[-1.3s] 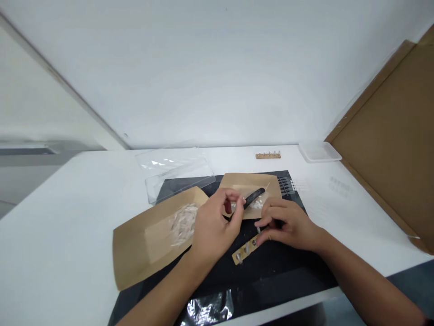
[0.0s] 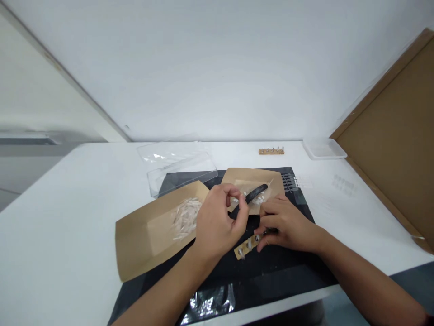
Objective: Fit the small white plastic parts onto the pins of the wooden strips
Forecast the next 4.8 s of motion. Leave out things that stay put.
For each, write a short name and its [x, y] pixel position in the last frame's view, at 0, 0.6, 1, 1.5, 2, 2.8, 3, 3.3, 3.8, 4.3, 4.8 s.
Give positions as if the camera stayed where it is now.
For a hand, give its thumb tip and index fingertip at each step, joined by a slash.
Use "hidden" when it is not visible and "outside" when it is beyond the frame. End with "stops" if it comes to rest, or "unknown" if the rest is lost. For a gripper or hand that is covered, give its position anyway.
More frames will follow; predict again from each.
left hand: [240, 196]/[238, 194] [240, 197]/[238, 194] [239, 196]/[237, 194] [238, 196]/[236, 194] [238, 195]/[237, 193] [236, 190]/[236, 191] [233, 185]/[235, 185] [175, 213]/[198, 187] [179, 231]/[182, 224] [160, 230]/[171, 219] [160, 220]/[166, 222]
right hand: [255, 254]/[260, 235] [259, 251]/[261, 240] [256, 244]/[264, 245] [258, 239]/[265, 243] [256, 240]/[265, 241] [262, 233]/[268, 226] [270, 210]/[266, 212] [285, 191]/[269, 182] [271, 195]/[269, 198] [272, 195]/[271, 198] [273, 197]/[273, 199]

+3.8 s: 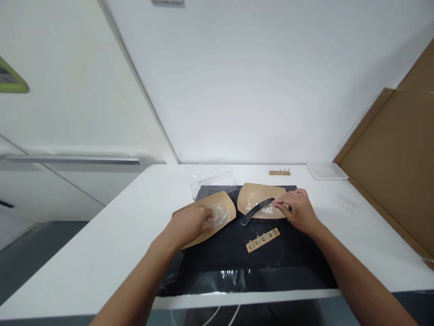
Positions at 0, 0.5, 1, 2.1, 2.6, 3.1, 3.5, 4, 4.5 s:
small translucent white nail tip: hidden hidden [203, 213] [257, 207] [266, 210] [269, 205] [276, 198] [272, 204] [272, 201]
left hand: [209, 225]/[210, 222] [197, 222]/[203, 217] [199, 214]/[201, 217] [255, 201]/[250, 201] [267, 209]/[261, 206] [232, 200]/[229, 201] [219, 202]/[214, 211] [257, 205]/[254, 206] [260, 205]/[262, 200]
right hand: [275, 202]/[274, 205] [276, 203]/[276, 206] [277, 204]/[277, 207] [260, 220]/[261, 204] [269, 213]/[268, 209] [274, 209]/[270, 208] [279, 203]/[278, 202] [273, 205]/[274, 203] [275, 203]/[272, 203]

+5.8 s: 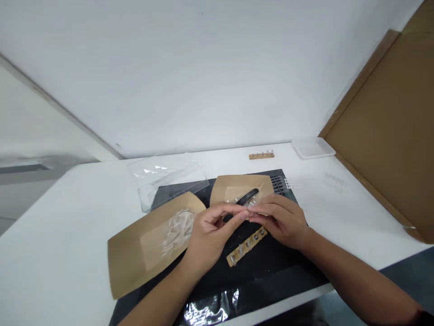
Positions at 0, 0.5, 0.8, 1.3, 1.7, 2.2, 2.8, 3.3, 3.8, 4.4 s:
small translucent white nail tip: [248, 213] [255, 199] [254, 196] [257, 192] [251, 193] [251, 195] [251, 188] [248, 193] [250, 188] [242, 201]
left hand: [247, 213]/[246, 212] [238, 207]/[229, 202] [241, 211]/[232, 212] [235, 205]/[236, 210] [240, 209]/[247, 201] [241, 207]/[245, 214] [239, 206]/[247, 204] [238, 207]/[246, 208] [239, 208]/[246, 204] [237, 209]/[241, 199]
right hand: [253, 219]/[249, 211] [257, 201]/[256, 202] [255, 198]/[257, 202] [259, 194]/[258, 197] [255, 195]/[253, 194] [252, 195]/[255, 196] [252, 190]/[255, 195] [251, 191]/[256, 201] [251, 189]/[256, 199] [248, 194]/[255, 203]

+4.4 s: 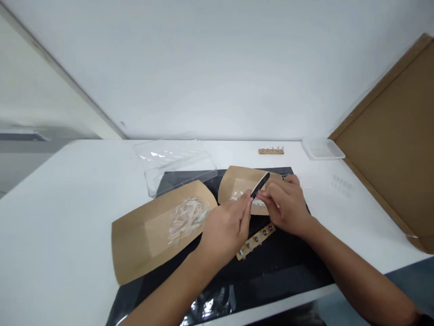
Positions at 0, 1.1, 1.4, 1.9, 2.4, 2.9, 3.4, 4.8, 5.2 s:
curved black nail file: [254, 192] [264, 193] [262, 193] [258, 192] [259, 193] [259, 193] [259, 192] [229, 178] [212, 178]
small translucent white nail tip: [258, 194] [272, 189] [270, 187] [264, 187] [269, 185] [268, 185] [265, 186] [267, 192] [264, 200]
left hand: [253, 201]/[255, 192] [259, 206]/[262, 192] [257, 206]/[259, 193] [248, 207]/[254, 193] [249, 205]/[254, 191] [251, 206]/[255, 193] [249, 208]/[255, 192] [227, 186]/[226, 170] [211, 188]/[211, 172]
right hand: [265, 187]/[272, 198] [275, 187]/[279, 198] [271, 187]/[276, 196] [268, 187]/[271, 199] [270, 185]/[274, 196] [271, 185]/[275, 195] [270, 184]/[274, 197] [268, 190]/[273, 194] [264, 202]/[267, 199]

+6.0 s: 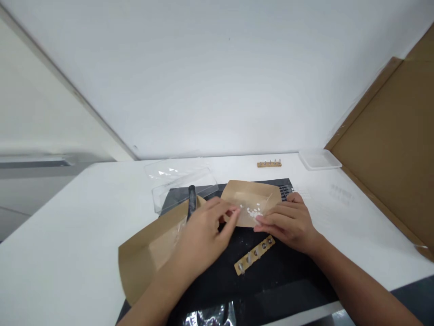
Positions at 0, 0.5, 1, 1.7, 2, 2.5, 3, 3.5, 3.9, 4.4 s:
wooden strip with five metal pins: [255, 254] [255, 254] [255, 254] [257, 254] [258, 250] [260, 250] [262, 248] [264, 245] stops
small translucent white nail tip: [256, 224] [260, 224] [262, 226] [269, 238] [272, 235] [274, 232] [272, 239] stops
left hand: [236, 211]/[238, 215] [260, 222]/[262, 223] [263, 226]/[264, 224] [259, 238]/[260, 233] [267, 253]/[268, 243] [265, 248]/[270, 244] [263, 247]/[268, 240] [261, 245]/[266, 241] stops
right hand: [256, 227]/[261, 221] [260, 224]/[265, 225] [259, 246]/[263, 223] [265, 252]/[272, 235] [269, 248]/[272, 233] [273, 241]/[279, 231] [273, 251]/[274, 239] [275, 251]/[275, 240] [273, 254]/[274, 240] [273, 258]/[275, 242]

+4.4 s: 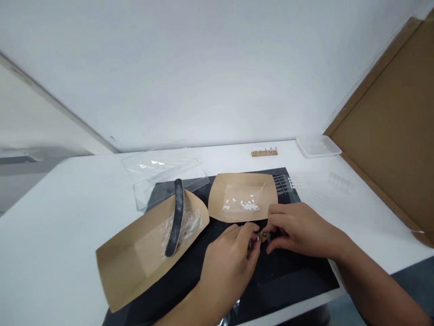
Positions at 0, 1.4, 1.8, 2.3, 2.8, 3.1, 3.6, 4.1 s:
wooden strip with five metal pins: [259, 239] [247, 250] stops
small translucent white nail tip: [267, 235] [257, 242] stops
left hand: [253, 240]/[258, 234] [243, 217]/[245, 224] [242, 218]/[244, 224] [244, 218]/[246, 225] [243, 217]/[244, 224] [242, 217]/[243, 224] [240, 213]/[241, 221] [235, 210]/[237, 217]
right hand: [267, 253]/[269, 236] [256, 253]/[255, 238] [256, 250]/[255, 237] [255, 250]/[256, 239] [258, 261]/[255, 240] [256, 252]/[262, 245] [255, 245]/[265, 248] [256, 245]/[264, 248]

